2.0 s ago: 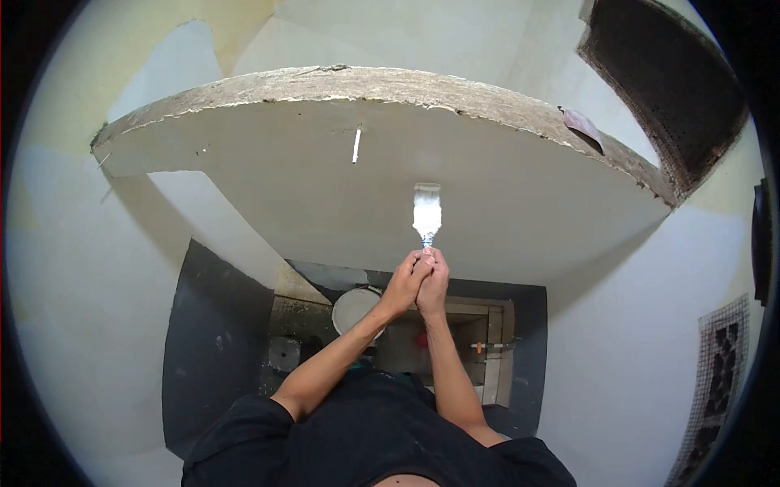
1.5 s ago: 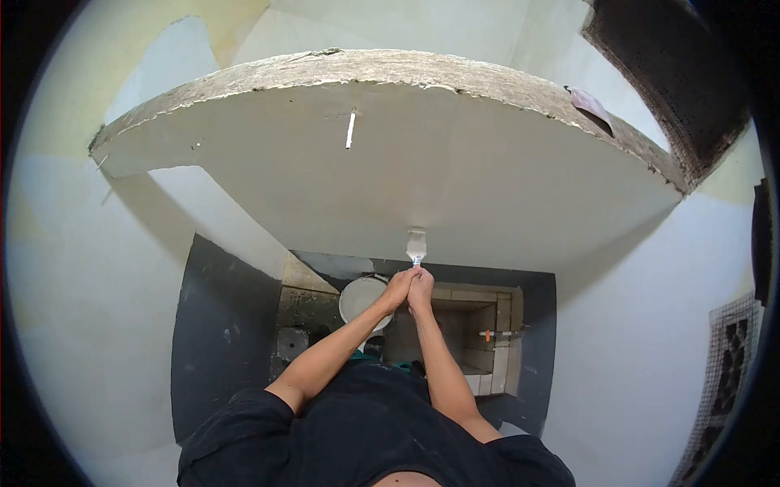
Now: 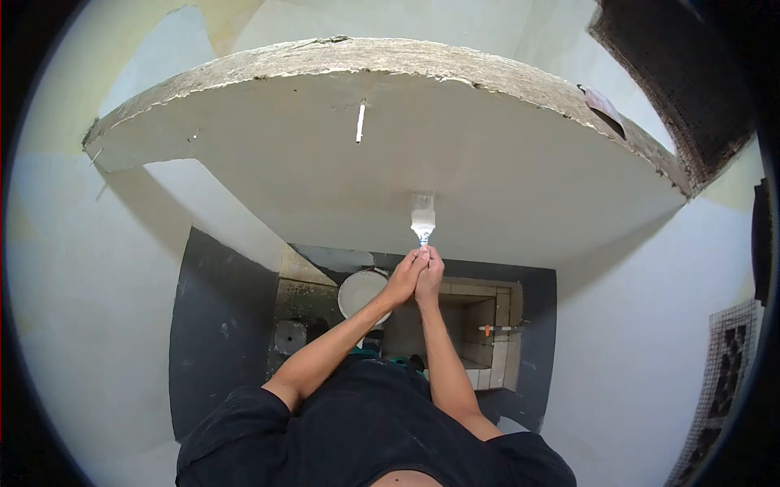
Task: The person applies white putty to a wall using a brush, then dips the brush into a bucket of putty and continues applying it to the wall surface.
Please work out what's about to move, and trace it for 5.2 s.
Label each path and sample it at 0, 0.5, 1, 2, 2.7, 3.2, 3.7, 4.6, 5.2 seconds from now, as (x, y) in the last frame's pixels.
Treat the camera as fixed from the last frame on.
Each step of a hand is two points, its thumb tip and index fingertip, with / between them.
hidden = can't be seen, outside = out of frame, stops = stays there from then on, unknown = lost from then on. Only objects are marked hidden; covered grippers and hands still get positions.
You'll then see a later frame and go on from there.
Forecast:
putty-coated paintbrush with blue handle: (423, 225) (428, 244) (469, 199) (482, 198) (444, 253) (400, 296) (382, 298) (377, 292) (378, 307)
left hand: (423, 254)/(430, 255) (428, 259)/(435, 272) (466, 238)/(470, 237) (481, 237)/(484, 235) (448, 269)/(453, 279) (392, 311)/(400, 321) (366, 305)/(368, 308) (368, 274)/(368, 270) (356, 286)/(355, 285)
right hand: (423, 249)/(416, 252) (426, 259)/(418, 266) (466, 229)/(455, 238) (481, 227)/(467, 239) (444, 268)/(433, 277) (405, 304)/(402, 316) (387, 303)/(390, 310) (381, 297)/(385, 298) (386, 309)/(391, 308)

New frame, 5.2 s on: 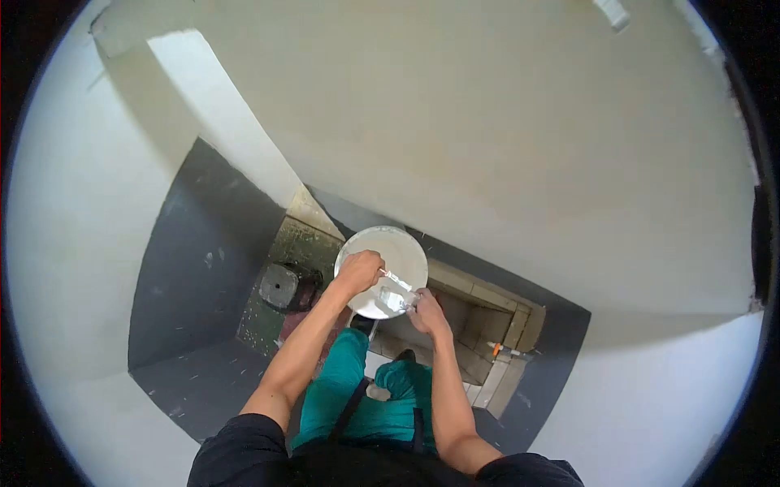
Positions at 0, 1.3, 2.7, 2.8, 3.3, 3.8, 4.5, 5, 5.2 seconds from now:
putty-coated paintbrush with blue handle: (397, 303) (582, 290) (592, 212) (596, 201) (602, 190) (598, 196) (588, 188) (582, 172) (581, 170)
white putty bucket with wire handle: (380, 272) (491, 348) (482, 293) (481, 292) (478, 285) (468, 280) (465, 270) (452, 262) (452, 260)
left hand: (381, 273)/(379, 270) (689, 40)/(623, 6) unknown
right hand: (408, 309)/(412, 308) (630, 364)/(609, 330) (622, 286)/(606, 266) (626, 289)/(609, 264) (639, 283)/(616, 260) (635, 284)/(613, 256) (620, 267)/(606, 249) (616, 245)/(603, 234) (614, 243)/(600, 232)

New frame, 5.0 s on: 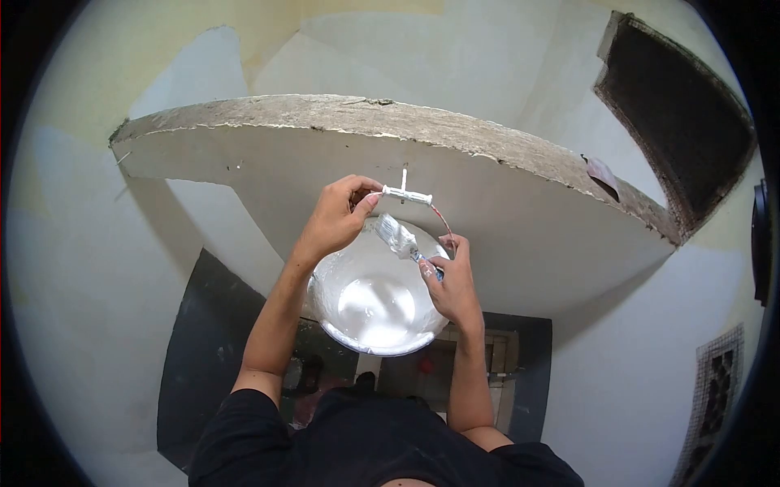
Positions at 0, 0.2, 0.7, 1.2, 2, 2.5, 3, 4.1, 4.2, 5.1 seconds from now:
putty-coated paintbrush with blue handle: (407, 246) (409, 245) (414, 251) (396, 309) (398, 297) (405, 297) (406, 298) (527, 280) (523, 270) (514, 226)
left hand: (377, 196)/(379, 189) (378, 197)/(376, 199) (376, 207)/(373, 210) (374, 206)/(376, 214) (353, 214)/(342, 189) (394, 192)/(394, 173) (397, 200)/(403, 192) (516, 332)/(516, 317) (517, 321)/(513, 303) (498, 266)/(499, 256)
right hand: (424, 264)/(428, 262) (425, 263)/(428, 261) (431, 270)/(436, 267) (411, 300)/(418, 300) (411, 300)/(421, 305) (417, 300)/(427, 306) (417, 299)/(427, 307) (520, 316)/(516, 310) (522, 309)/(517, 302) (511, 268)/(506, 260)

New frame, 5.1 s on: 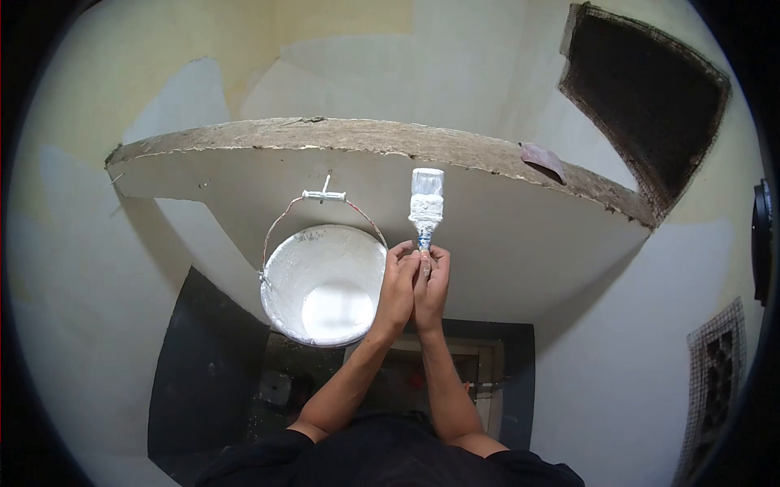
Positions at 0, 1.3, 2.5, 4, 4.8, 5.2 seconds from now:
putty-coated paintbrush with blue handle: (425, 214) (415, 219) (429, 226) (392, 206) (413, 205) (453, 208)
left hand: (410, 253)/(417, 246) (425, 269)/(419, 254) (443, 280)/(426, 253) (412, 260)/(407, 240) (415, 264)/(433, 242) (426, 258)/(446, 241)
right hand: (424, 254)/(423, 249) (415, 255)/(413, 258) (431, 261)/(429, 264) (405, 241)/(408, 237) (425, 246)/(426, 239) (453, 240)/(455, 243)

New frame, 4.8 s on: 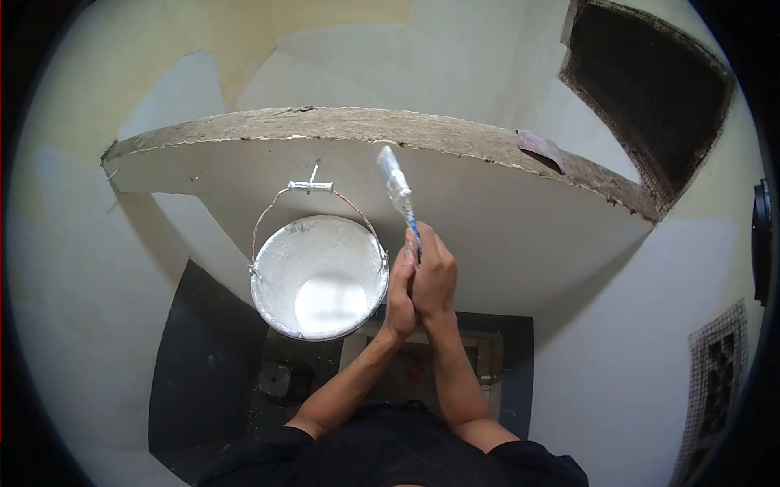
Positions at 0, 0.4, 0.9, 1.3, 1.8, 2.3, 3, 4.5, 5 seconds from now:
putty-coated paintbrush with blue handle: (401, 195) (444, 198) (429, 192) (447, 223) (430, 275) (453, 214) (421, 248) (413, 275) (411, 262)
left hand: (403, 257)/(424, 234) (415, 251)/(437, 232) (412, 252)/(436, 237) (425, 262)/(442, 253) (434, 295)/(430, 297) (461, 264)/(453, 248) (429, 294)/(423, 283) (412, 295)/(421, 301) (417, 290)/(420, 290)
right hand: (413, 238)/(415, 230) (444, 232)/(446, 235) (433, 231)/(437, 229) (449, 257)/(448, 259) (425, 293)/(423, 296) (449, 242)/(447, 249) (422, 280)/(420, 286) (412, 294)/(411, 298) (413, 283)/(405, 287)

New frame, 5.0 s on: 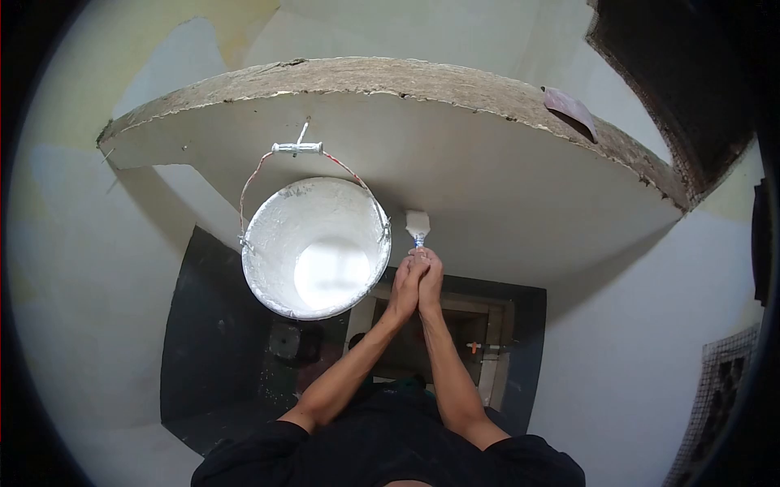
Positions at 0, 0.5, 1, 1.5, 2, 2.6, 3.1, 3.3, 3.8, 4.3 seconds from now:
putty-coated paintbrush with blue handle: (418, 230) (408, 241) (420, 235) (438, 226) (441, 240) (452, 236) (486, 193) (472, 192) (323, 269) (303, 272)
left hand: (423, 262)/(427, 262) (406, 269)/(412, 268) (415, 263)/(423, 266) (431, 265)/(436, 265) (440, 263)/(441, 272) (448, 267)/(447, 266) (486, 258)/(483, 232) (473, 243)/(469, 232) (341, 277)/(343, 293) (290, 255)/(290, 263)
right hand: (420, 253)/(411, 257) (406, 263)/(400, 268) (416, 258)/(409, 263) (434, 254)/(427, 261) (439, 257)/(430, 266) (447, 258)/(439, 266) (480, 233)/(468, 242) (468, 227)/(455, 238) (347, 272)/(355, 268) (316, 259)/(318, 257)

